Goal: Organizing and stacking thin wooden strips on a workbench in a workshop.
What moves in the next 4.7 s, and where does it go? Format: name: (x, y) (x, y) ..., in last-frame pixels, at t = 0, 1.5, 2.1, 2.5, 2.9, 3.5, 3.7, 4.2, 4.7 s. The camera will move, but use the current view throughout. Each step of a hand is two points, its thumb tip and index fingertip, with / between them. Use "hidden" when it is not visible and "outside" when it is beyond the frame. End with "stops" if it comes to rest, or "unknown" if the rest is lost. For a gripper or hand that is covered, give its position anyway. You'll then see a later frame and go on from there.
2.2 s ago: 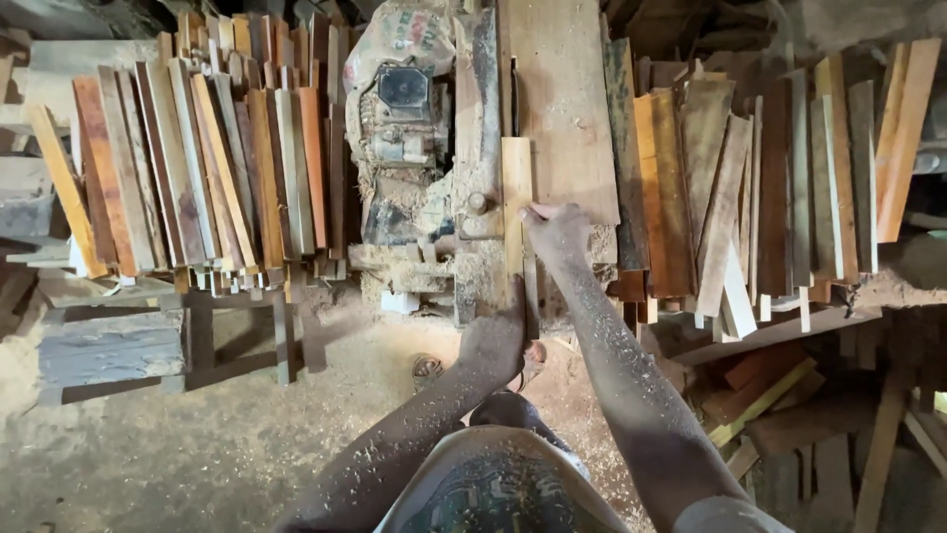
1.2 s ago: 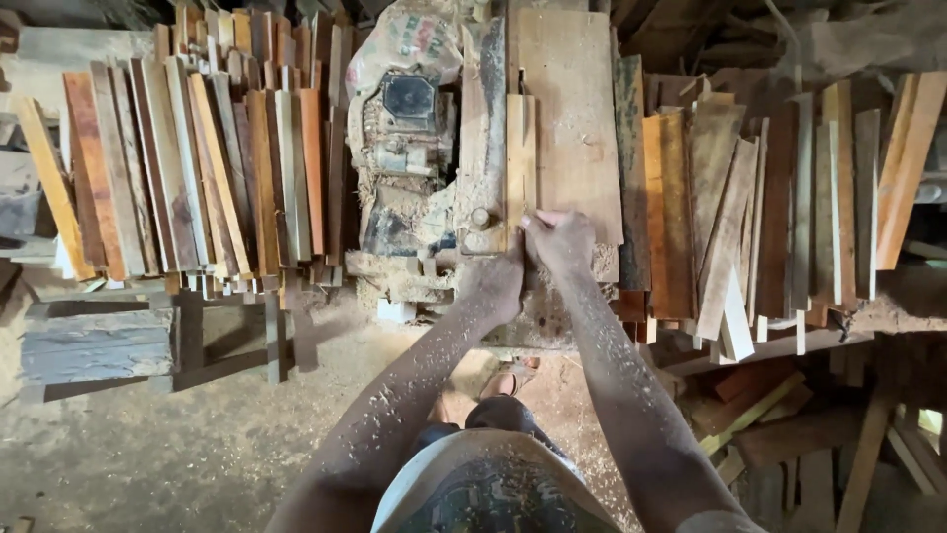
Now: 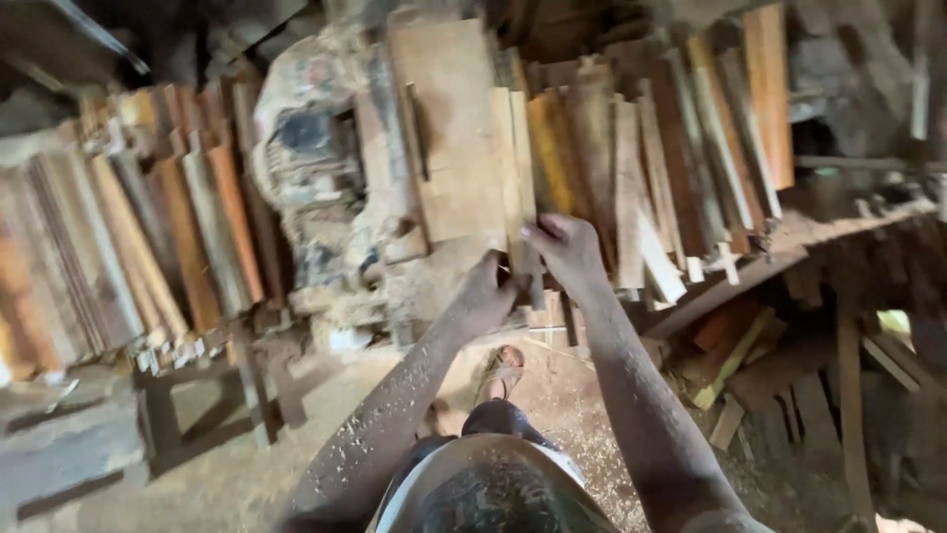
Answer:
pale yellow wooden strip: (505, 175) (528, 186) (524, 202) (518, 202) (524, 212) stops
grey-beige wooden slat: (627, 192) (627, 192) (648, 196) (564, 192) (647, 176) (625, 169) (641, 167) (729, 129) (707, 151)
left hand: (521, 277)/(514, 271) (546, 257)/(530, 263) (537, 264)/(522, 263) (526, 256)/(519, 263) (532, 269)/(523, 266) (532, 280)/(528, 270) stops
right hand: (520, 234)/(530, 242) (720, 156)/(724, 134) (648, 209)/(641, 206) (546, 226)/(563, 218) (624, 199)/(630, 194) (608, 215)/(614, 208) (628, 204)/(630, 197) (718, 183)/(717, 208) (679, 246)/(677, 261)

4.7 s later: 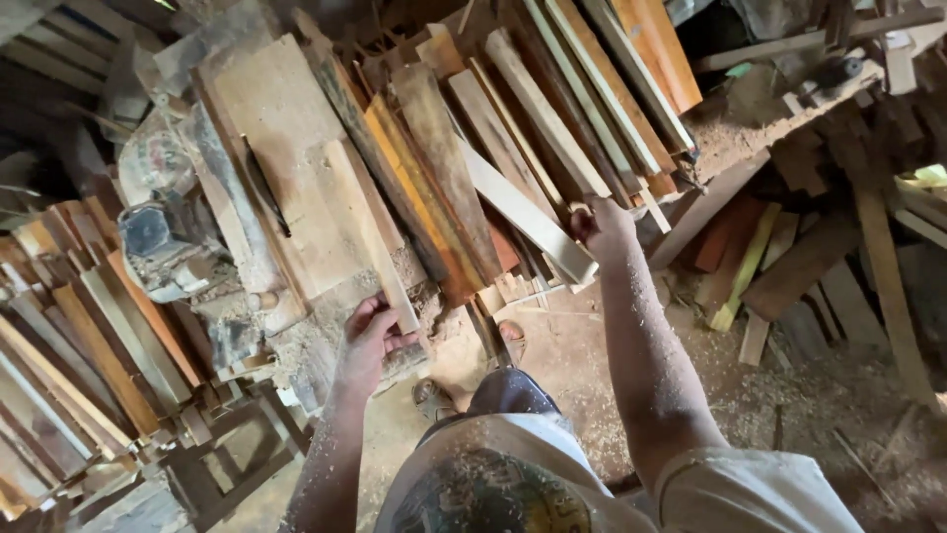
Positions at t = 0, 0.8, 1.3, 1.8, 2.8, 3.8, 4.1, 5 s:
pale yellow wooden strip: (371, 237) (371, 234) (369, 234) (373, 239) (369, 232) (375, 231) (374, 225) (429, 194)
olive-tan grained plank: (496, 136) (485, 137) (433, 162) (482, 130) (569, 77) stops
medium brown wooden slat: hidden hidden hidden hidden hidden (610, 108) (573, 123) (377, 159)
left hand: (398, 310)/(396, 299) (398, 309)/(395, 296) (399, 310)/(396, 297) (402, 305)/(397, 300) (396, 300)/(390, 299) (398, 292)/(393, 291) (406, 293)/(398, 288) (485, 303)/(475, 293)
right hand: (587, 202)/(596, 214) (528, 256)/(528, 275) (473, 265)/(491, 278) (533, 211)/(538, 227) (557, 244)/(567, 245) (638, 171)/(626, 189) (606, 196)/(604, 186) (469, 261)/(475, 279)

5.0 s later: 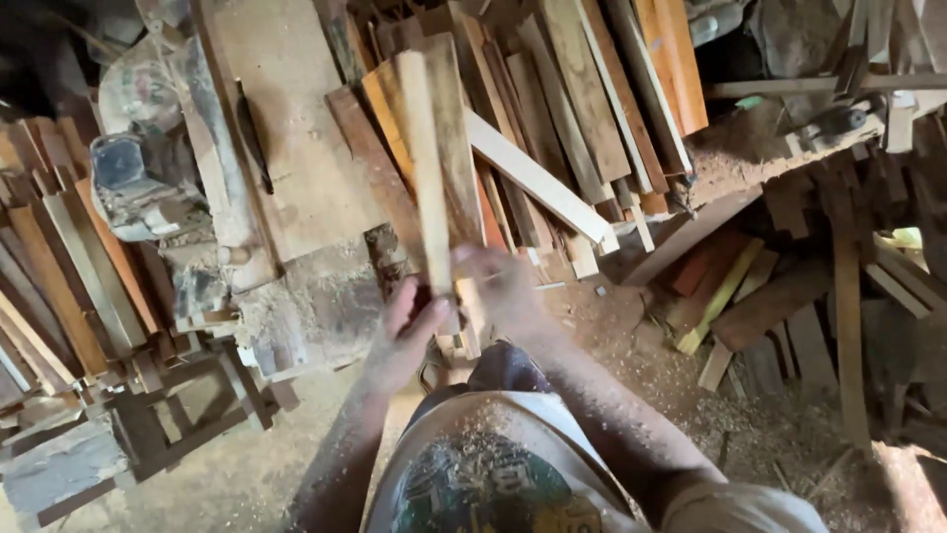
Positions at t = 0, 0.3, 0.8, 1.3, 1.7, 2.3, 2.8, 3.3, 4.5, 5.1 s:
pale yellow wooden strip: (425, 175) (394, 154) (392, 156) (391, 157) (395, 159) (391, 160) (401, 163) (380, 166) (336, 174) (315, 169)
whitish wooden plank: (536, 178) (517, 161) (509, 180) (496, 149) (496, 149) (496, 149) (513, 110) (623, 77) stops
dark brown flat plank: hidden hidden (549, 140) (549, 140) (547, 127) (644, 69) (635, 93) (635, 93) hidden hidden
wide weathered brown plank: (456, 148) (456, 148) (456, 148) (456, 148) (456, 148) (456, 148) (456, 148) (465, 139) (357, 185) (357, 185)
orange-brown thick plank: (391, 133) (391, 133) (391, 133) (391, 133) (391, 133) (391, 133) (391, 133) (391, 133) (391, 133) (390, 161)
left hand: (463, 295)/(455, 283) (455, 278)/(455, 269) (456, 253)/(444, 248) (453, 257)/(441, 254) (453, 258)/(442, 255) (449, 262)/(438, 256) (455, 263)/(444, 254) (436, 263)/(426, 257) (394, 262)/(386, 263) (381, 254)/(369, 257)
right hand: (454, 250)/(457, 269) (547, 219)/(550, 197) (516, 242)/(526, 234) (517, 214)/(525, 209) (545, 216)/(550, 217) (657, 149)/(678, 147) (538, 197)/(543, 204) (476, 216)/(495, 202) (541, 196)/(551, 196) (435, 218)/(439, 195)

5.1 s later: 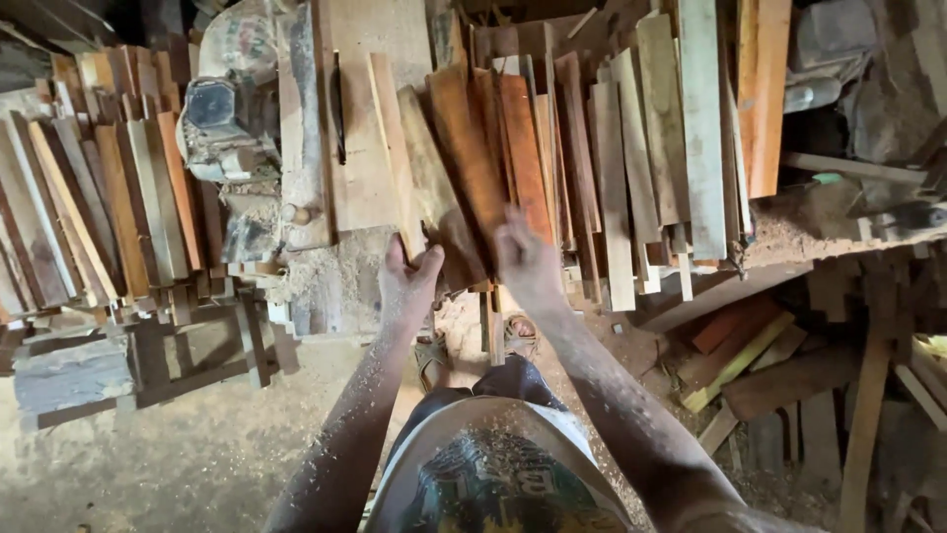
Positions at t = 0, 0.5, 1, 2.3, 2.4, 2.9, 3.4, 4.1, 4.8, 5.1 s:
pale yellow wooden strip: (397, 155) (381, 154) (384, 153) (660, 114) (607, 114) (512, 139) (488, 131) (404, 143) stops
grey-beige wooden slat: (636, 148) (636, 148) (636, 148) (636, 148) (636, 148) (636, 148) (636, 148) (636, 148) (636, 148) (633, 119)
orange-brown thick plank: (471, 163) (453, 177) stops
thin reddish-brown strip: (580, 144) (580, 144) (580, 144) (580, 144) (580, 144) (569, 136) (593, 136) (589, 168) hidden hidden
dull brown wooden slat: hidden (604, 152) (609, 169) outside hidden hidden hidden hidden hidden hidden
pinkish-tan thin strip: hidden hidden hidden hidden hidden hidden hidden (560, 158) (568, 127) (596, 185)
left hand: (440, 249)/(424, 249) (427, 249)/(414, 246) (436, 249)/(421, 242) (643, 223)/(616, 221) (607, 221)/(582, 221) (529, 240)/(516, 246) (505, 236)/(494, 242) (444, 253)/(431, 256) (442, 249)/(427, 254) (439, 248)/(418, 249)
right hand: (504, 227)/(510, 206) (505, 232)/(504, 236) (585, 238)/(595, 250) outside/(943, 134) (763, 175)/(762, 164) (572, 223)/(594, 209) (614, 225)/(595, 226) (561, 241)/(563, 243) (578, 212)/(592, 206) (640, 215)/(654, 200)

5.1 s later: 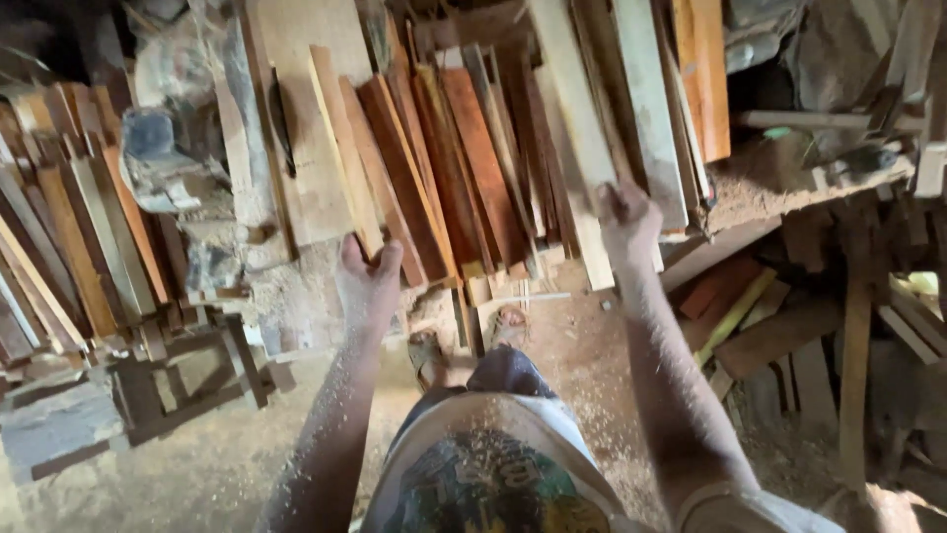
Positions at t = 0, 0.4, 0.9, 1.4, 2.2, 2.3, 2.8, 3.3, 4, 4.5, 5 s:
grey-beige wooden slat: (574, 96) (574, 127) (574, 127) (574, 127) (574, 127) (574, 127) (574, 127) hidden hidden hidden hidden
red-orange flat plank: (482, 166) (482, 166) (482, 166) (482, 166) (482, 166) (485, 166) (511, 156) (559, 139) stops
long beige wooden slat: (577, 192) (570, 179) (575, 166) (564, 189) (564, 189) (564, 189) hidden hidden hidden hidden hidden
pinkish-tan thin strip: (550, 170) (550, 170) (563, 195) (548, 168) (540, 156) (540, 156) hidden hidden hidden hidden hidden
light orange wooden slat: hidden hidden hidden hidden hidden hidden hidden (513, 159) (421, 157) (428, 169) (428, 169)
golden-brown bark-edged plank: hidden hidden hidden hidden hidden hidden hidden hidden hidden (492, 140) (510, 102)
right hand: (597, 192)/(608, 175) (575, 265)/(573, 283) (581, 239)/(562, 248) (573, 236)/(552, 248) (478, 270)/(493, 302) (495, 251)/(511, 269) (519, 226)/(526, 224) (511, 259)/(520, 244) (445, 252)/(464, 250) (501, 223)/(522, 213) (539, 202)/(544, 199)

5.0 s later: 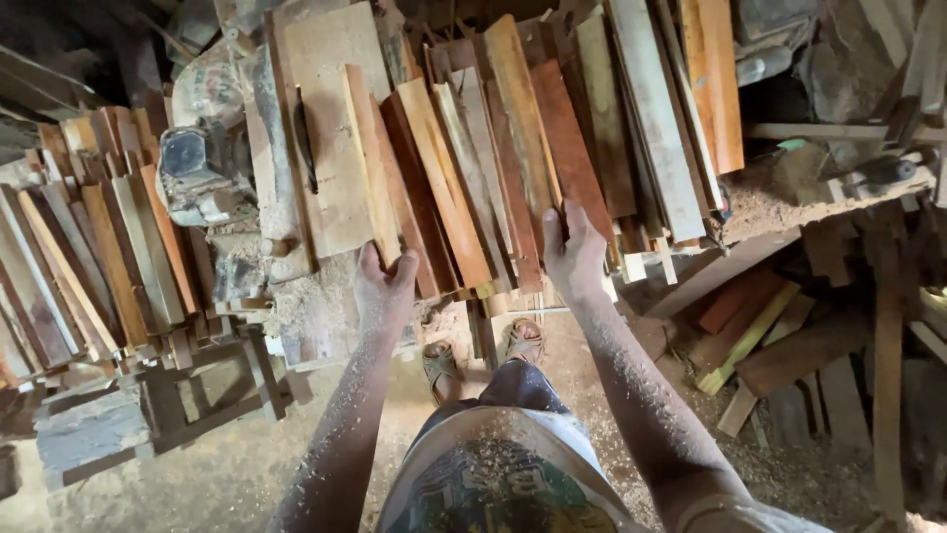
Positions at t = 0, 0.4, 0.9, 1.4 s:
golden-brown bark-edged plank: (522, 118) (674, 69) (699, 90) (699, 90)
dark red wooden strip: (512, 185) (512, 185) (511, 163) (553, 127)
right hand: (550, 213)/(555, 211) (678, 132)/(688, 137) (514, 253)/(526, 260) (531, 227)/(545, 210)

